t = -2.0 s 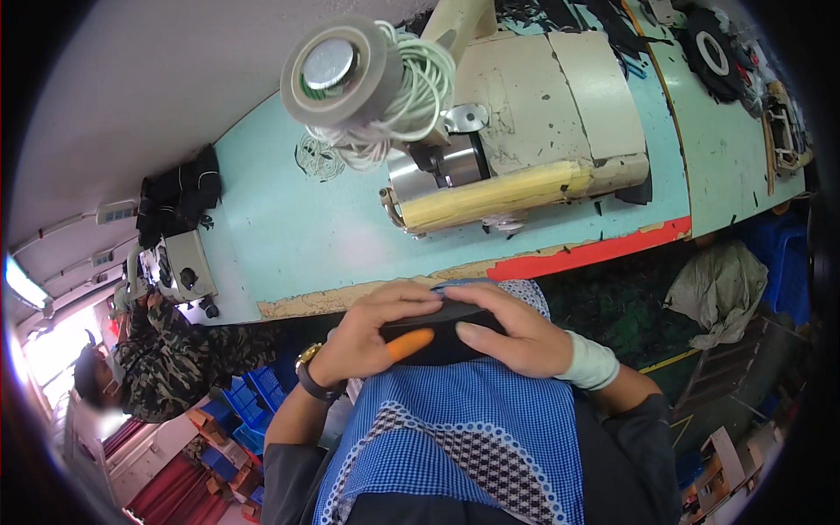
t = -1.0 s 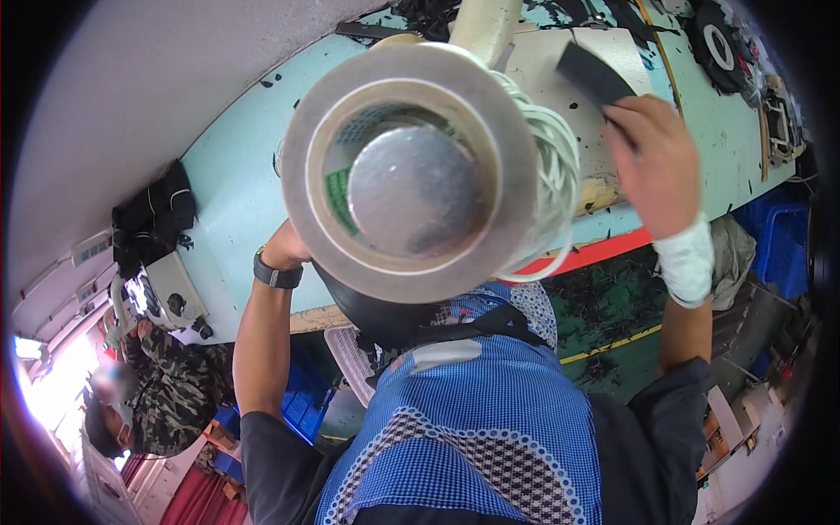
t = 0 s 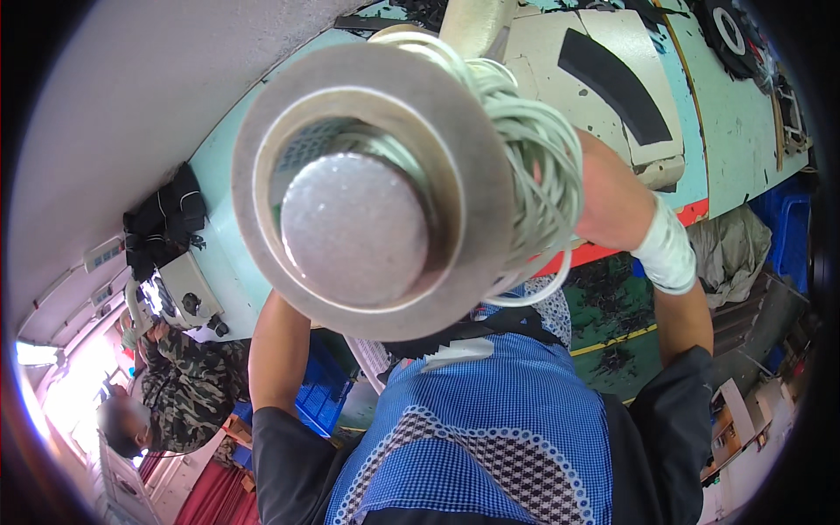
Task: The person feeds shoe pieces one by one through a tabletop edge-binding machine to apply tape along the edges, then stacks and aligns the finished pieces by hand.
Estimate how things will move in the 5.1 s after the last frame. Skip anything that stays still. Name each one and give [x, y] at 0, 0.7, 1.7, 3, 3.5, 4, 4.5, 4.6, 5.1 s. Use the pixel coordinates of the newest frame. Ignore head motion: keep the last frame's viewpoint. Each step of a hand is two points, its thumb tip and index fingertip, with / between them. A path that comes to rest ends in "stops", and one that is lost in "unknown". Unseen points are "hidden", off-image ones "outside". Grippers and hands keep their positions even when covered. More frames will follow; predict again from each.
stack of black shoe pieces: hidden hidden [415, 338] [379, 331] [407, 319] [433, 309] [456, 298] [450, 314] [476, 324]
curved black shoe piece: hidden hidden hidden hidden hidden [633, 239] [616, 158] [636, 85] hidden
left hand: [369, 202]/[369, 179] [359, 203]/[357, 184] [346, 234]/[348, 222] [368, 210]/[370, 184] [354, 218]/[354, 201] [355, 207]/[354, 201] [361, 249]/[358, 255] [393, 283]/[390, 288] [440, 323]/[437, 312]
right hand: [547, 197]/[539, 181] [556, 166]/[562, 144] [607, 173]/[604, 158] [539, 202]/[537, 174] [597, 230]/[593, 211] [603, 237]/[599, 212] [637, 175]/[642, 153] [634, 140]/[643, 121] [623, 117]/[642, 91]

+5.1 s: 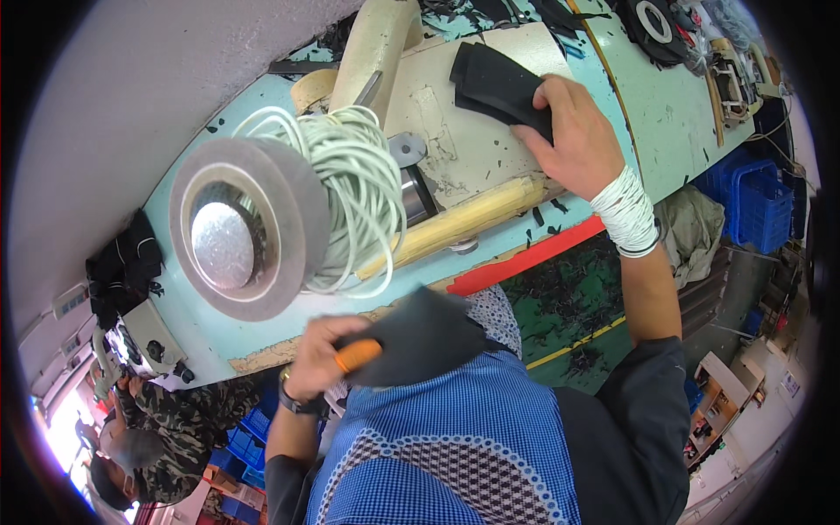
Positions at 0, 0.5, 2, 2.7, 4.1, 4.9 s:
stack of black shoe pieces: [413, 341] [384, 306] [394, 292] [371, 269] hidden hidden
stack of black shoe pieces: [505, 89] [527, 91] [527, 91] [527, 91] [527, 91] [481, 133]
left hand: [378, 344]/[376, 335] [286, 239]/[288, 214] [275, 243]/[278, 236] [263, 247]/[267, 246] [296, 255]/[296, 268] [470, 345]/[460, 321]
right hand: [531, 126]/[547, 97] [431, 214]/[420, 180] [453, 193]/[457, 187] [507, 153]/[511, 135] [488, 201]/[490, 182] [506, 150]/[532, 111]

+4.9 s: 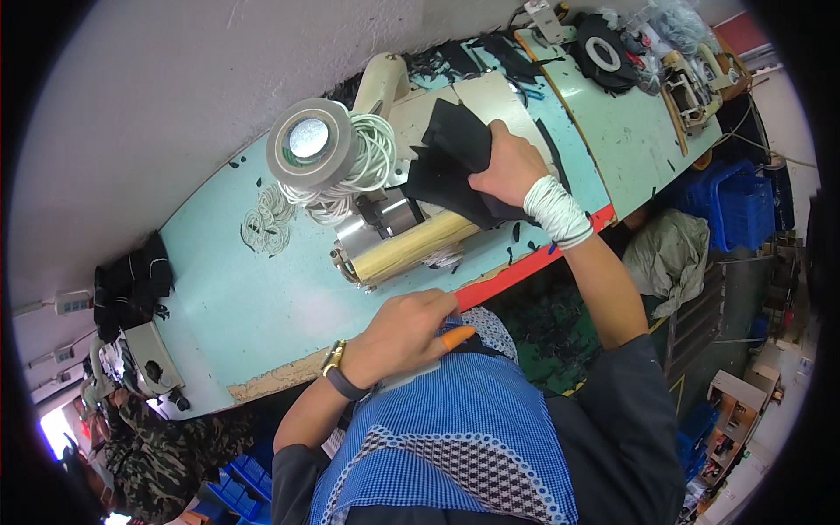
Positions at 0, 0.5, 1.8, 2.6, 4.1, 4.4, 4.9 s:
stack of black shoe pieces: [459, 164] [474, 346] [365, 341] [341, 356] [363, 306] [373, 297] [371, 283]
left hand: [462, 336]/[451, 314] [457, 324]/[478, 286] [362, 352]/[361, 322] [362, 390]/[310, 304] [322, 286]/[341, 236] [361, 257]/[365, 259] [351, 244]/[352, 243]
right hand: [480, 176]/[499, 144] [510, 307]/[479, 259] [466, 319]/[455, 295] [366, 362]/[351, 340] [407, 340]/[384, 313] [401, 337]/[395, 302] [388, 306]/[373, 310]

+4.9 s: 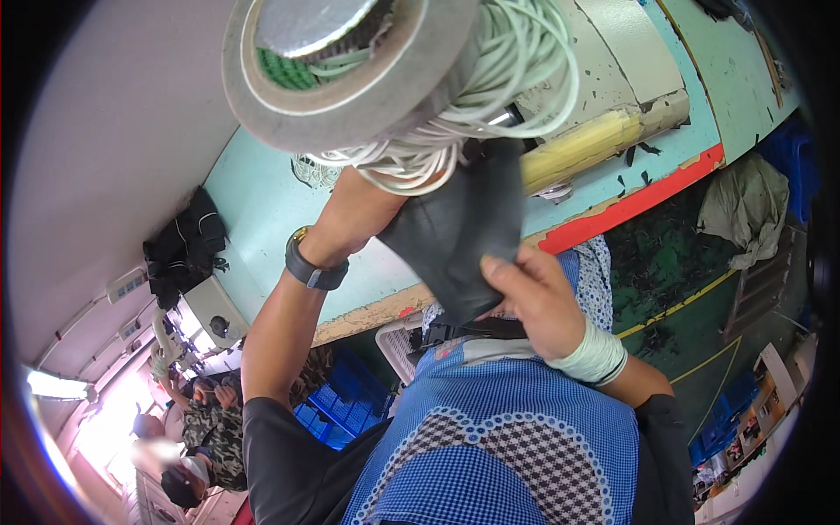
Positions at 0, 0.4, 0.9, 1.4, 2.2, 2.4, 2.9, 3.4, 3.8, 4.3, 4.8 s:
stack of black shoe pieces: [462, 230] [462, 240] [488, 224] [455, 254] [466, 245] [492, 224] [467, 246] [483, 238] [475, 246] [490, 228] [503, 223]
left hand: [431, 176]/[432, 172] [429, 175]/[430, 179] [418, 164]/[425, 164] [422, 180]/[428, 181] [428, 191]/[433, 190] [425, 178]/[431, 174] [433, 188]/[426, 197] [432, 182]/[430, 182] [430, 185]/[430, 182] [431, 176]/[436, 170] [417, 184]/[425, 171]
right hand: [487, 265]/[465, 266] [474, 273]/[454, 277] [485, 267]/[468, 273] [467, 292]/[451, 281] [469, 296]/[458, 275] [494, 270]/[485, 248] [475, 297]/[464, 270] [487, 282]/[479, 253] [484, 294]/[476, 260] [495, 283]/[488, 253] [500, 281]/[490, 254]

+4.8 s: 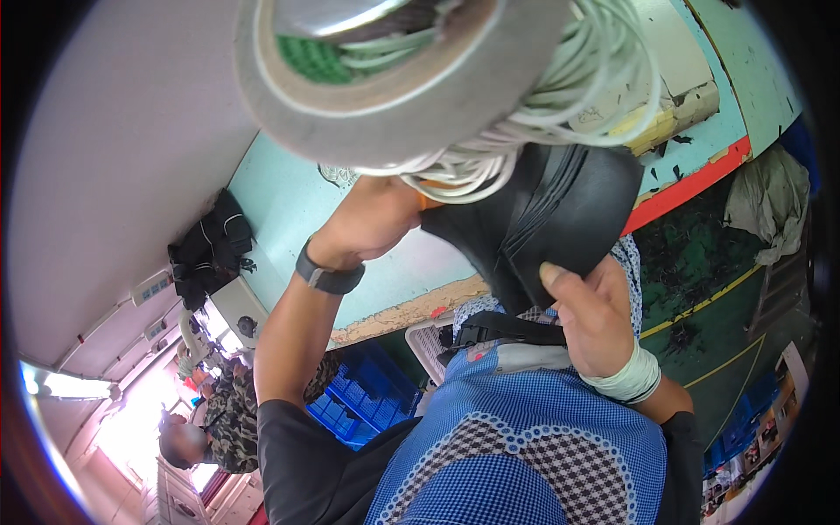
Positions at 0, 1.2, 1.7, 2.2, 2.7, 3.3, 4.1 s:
stack of black shoe pieces: [538, 223] [544, 221] [517, 249] [523, 247] [534, 243] [550, 239] [611, 249]
left hand: [449, 184]/[456, 170] [452, 171]/[446, 188] [458, 193]/[461, 199] [465, 187]/[457, 207] [468, 183]/[463, 205] [469, 184]/[465, 207] [564, 225]/[548, 228]
right hand: [537, 285]/[526, 256] [547, 278]/[532, 246] [529, 300]/[513, 267] [531, 304]/[515, 271] [539, 297]/[522, 264] [551, 290]/[536, 254] [580, 321]/[571, 272]

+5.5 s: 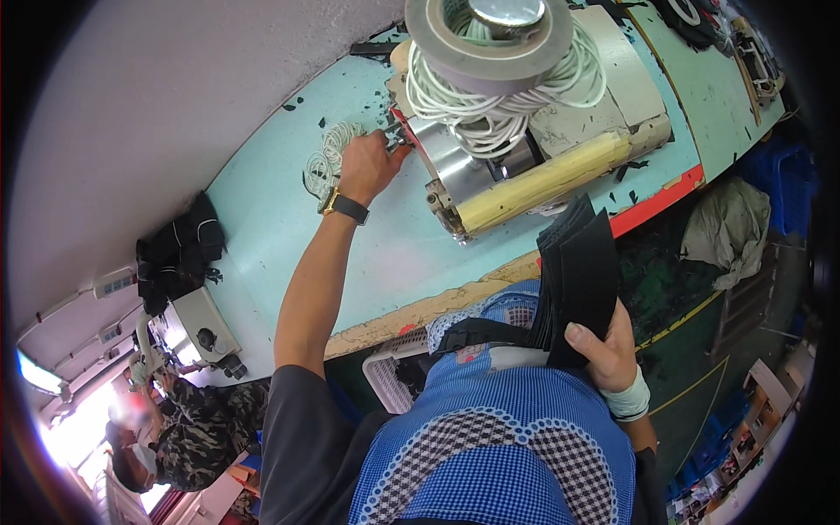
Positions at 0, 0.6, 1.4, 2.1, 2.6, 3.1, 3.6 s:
stack of black shoe pieces: [577, 280] [514, 293] [507, 306] [486, 290] [449, 260] [451, 262] [503, 331]
left hand: [409, 147]/[383, 148] [408, 150]/[397, 143] [492, 330]/[493, 288] [470, 292]/[467, 285] [423, 248]/[425, 267] [436, 214]/[441, 224] [468, 332]/[476, 300]
right hand: [568, 330]/[572, 278] [522, 348]/[523, 288] [511, 326]/[500, 285] [544, 218]/[546, 231] [535, 223]/[539, 230] [549, 185]/[553, 169] [594, 172]/[598, 164]

